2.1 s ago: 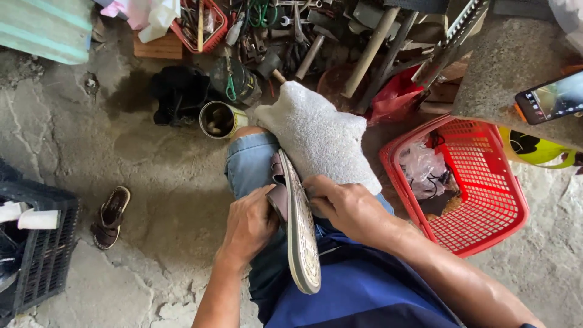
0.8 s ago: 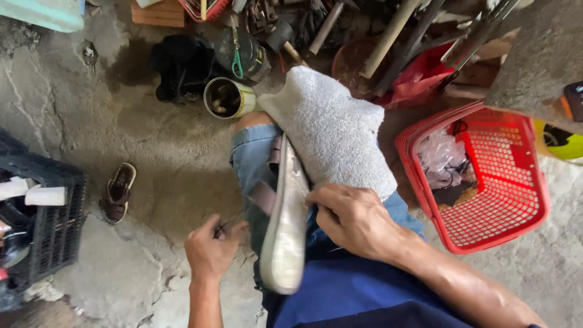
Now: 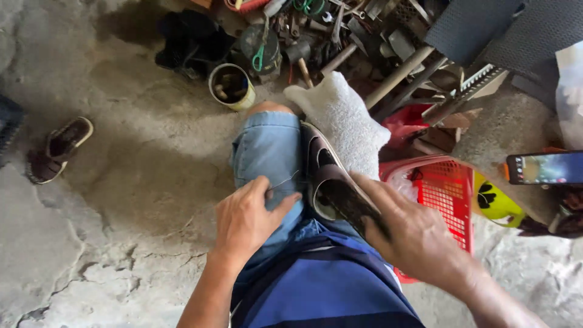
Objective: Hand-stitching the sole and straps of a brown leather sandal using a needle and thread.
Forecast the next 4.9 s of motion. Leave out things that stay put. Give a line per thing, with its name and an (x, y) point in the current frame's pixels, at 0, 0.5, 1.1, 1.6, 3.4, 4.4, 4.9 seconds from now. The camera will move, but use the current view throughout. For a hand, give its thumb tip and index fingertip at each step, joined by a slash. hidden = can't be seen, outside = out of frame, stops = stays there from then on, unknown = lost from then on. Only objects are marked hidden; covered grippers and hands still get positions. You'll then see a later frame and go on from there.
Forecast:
brown leather sandal: (333, 187) (334, 175) (338, 173) (339, 171) (314, 187) (314, 187) (335, 182)
wooden-handled stitching awl: (270, 193) (288, 186) (282, 180) hidden (38, 253) (288, 190) (317, 194)
thin stitching thread: (290, 180) (317, 171) (328, 162) (332, 167) (354, 171) hidden hidden
left hand: (296, 198)/(264, 200) (301, 187)/(289, 200) (304, 175)/(306, 183) (333, 196)/(339, 194) outside (277, 189)/(281, 186) (313, 194)/(311, 203)
right hand: (366, 223)/(352, 177) (372, 202)/(351, 183) (379, 200)/(361, 187) (377, 199)/(360, 183) (463, 173)/(462, 189) (323, 284)/(332, 188) (377, 253)/(380, 234)

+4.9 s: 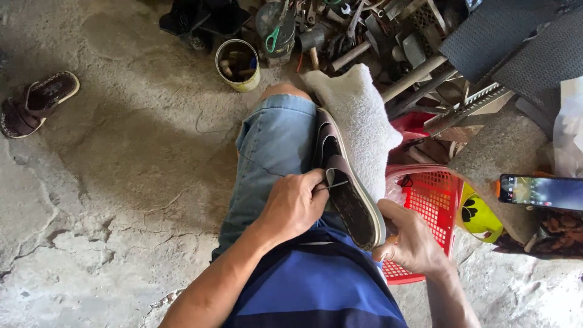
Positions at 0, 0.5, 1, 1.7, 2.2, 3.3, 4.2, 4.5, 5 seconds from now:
brown leather sandal: (342, 178) (350, 176) (356, 178) (357, 181) (364, 190) (353, 186) (359, 185) (360, 185) (346, 191)
wooden-handled stitching awl: (323, 187) (338, 191) (344, 197) (340, 196) (335, 194) (365, 185) (365, 175) (358, 175) hidden
left hand: (320, 186)/(316, 195) (332, 189)/(327, 197) (341, 192)/(341, 194) (299, 195)/(307, 166) (342, 205)/(358, 183) (358, 204)/(371, 183) (358, 195)/(371, 172) (351, 195)/(369, 174) (321, 186)/(341, 170)
right hand: (383, 253)/(381, 235) (398, 248)/(386, 238) (387, 236)/(385, 206) (415, 208)/(394, 196) (419, 224)/(394, 217) (419, 205)/(398, 199) (424, 200)/(400, 200) (420, 207)/(402, 209) (365, 217)/(380, 191)

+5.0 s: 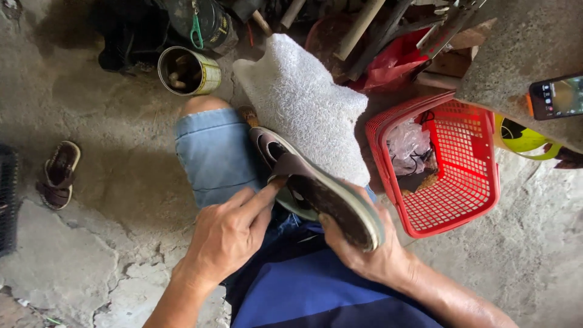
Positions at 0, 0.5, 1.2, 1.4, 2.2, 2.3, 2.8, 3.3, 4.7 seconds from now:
brown leather sandal: (314, 185) (285, 190) (249, 211) (245, 210) (256, 213) (254, 214) (256, 216) (253, 203) (235, 197)
thin stitching thread: hidden (300, 165) (310, 157) (320, 157) (323, 174) (329, 166) (305, 185) (321, 175) (328, 162)
left hand: (266, 205)/(282, 180) (262, 197)/(272, 186) (232, 204)/(218, 181) (256, 214)/(209, 148) (248, 188)/(246, 148) (248, 190)/(246, 148) (248, 193)/(246, 153) (241, 183)/(237, 146) (211, 223)/(184, 201)
right hand: (325, 222)/(337, 187) (302, 240)/(307, 186) (384, 153)/(383, 146) (356, 148)/(356, 127) (286, 198)/(285, 162) (277, 196)/(275, 171) (294, 210)/(286, 204) (278, 194)/(268, 174) (289, 195)/(276, 187)

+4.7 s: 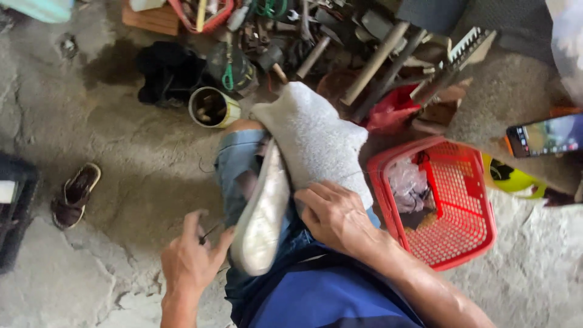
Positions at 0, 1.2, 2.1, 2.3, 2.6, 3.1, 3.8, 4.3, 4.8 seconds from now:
brown leather sandal: (261, 205) (303, 198) (324, 195) (326, 194) (322, 195) (317, 198) (323, 192) (320, 193) (324, 192)
wooden-handled stitching awl: (205, 238) (235, 227) (274, 209) (290, 221) (312, 237) (297, 233) (290, 239) (306, 211) (311, 204)
left hand: (229, 236)/(205, 215) (252, 220)/(253, 222) (292, 203)/(287, 193) (312, 221)/(312, 223) (307, 226)/(308, 228) (306, 217)/(305, 206) (316, 227)/(316, 214) (298, 197)/(297, 196) (300, 185)/(304, 180)
right hand: (307, 206)/(296, 198) (321, 265)/(339, 199) (338, 267)/(375, 215) (344, 264)/(375, 212) (339, 263)/(371, 218) (326, 265)/(351, 226) (321, 266)/(363, 236) (317, 267)/(356, 236) (319, 267)/(363, 232)

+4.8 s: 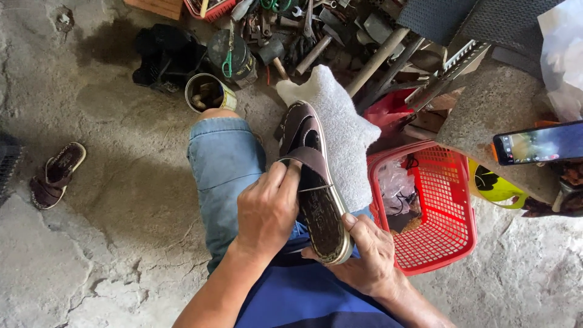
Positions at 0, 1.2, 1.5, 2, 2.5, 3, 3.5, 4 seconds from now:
wooden-handled stitching awl: (301, 190) (270, 197) (269, 189) (300, 193) (299, 196) (298, 195) (296, 188) (301, 185)
left hand: (291, 170)/(296, 166) (294, 187)/(287, 190) (296, 181)/(292, 171) (292, 182)/(292, 192) (288, 201)/(288, 197) (279, 184)/(278, 200) (298, 186)/(277, 194) (284, 180)/(286, 189)
right hand: (304, 255)/(350, 220) (313, 255)/(355, 220) (311, 254)/(350, 220) (309, 254)/(350, 220) (309, 254)/(349, 221) (309, 255)/(350, 220) (315, 254)/(364, 218) (321, 253)/(371, 210)

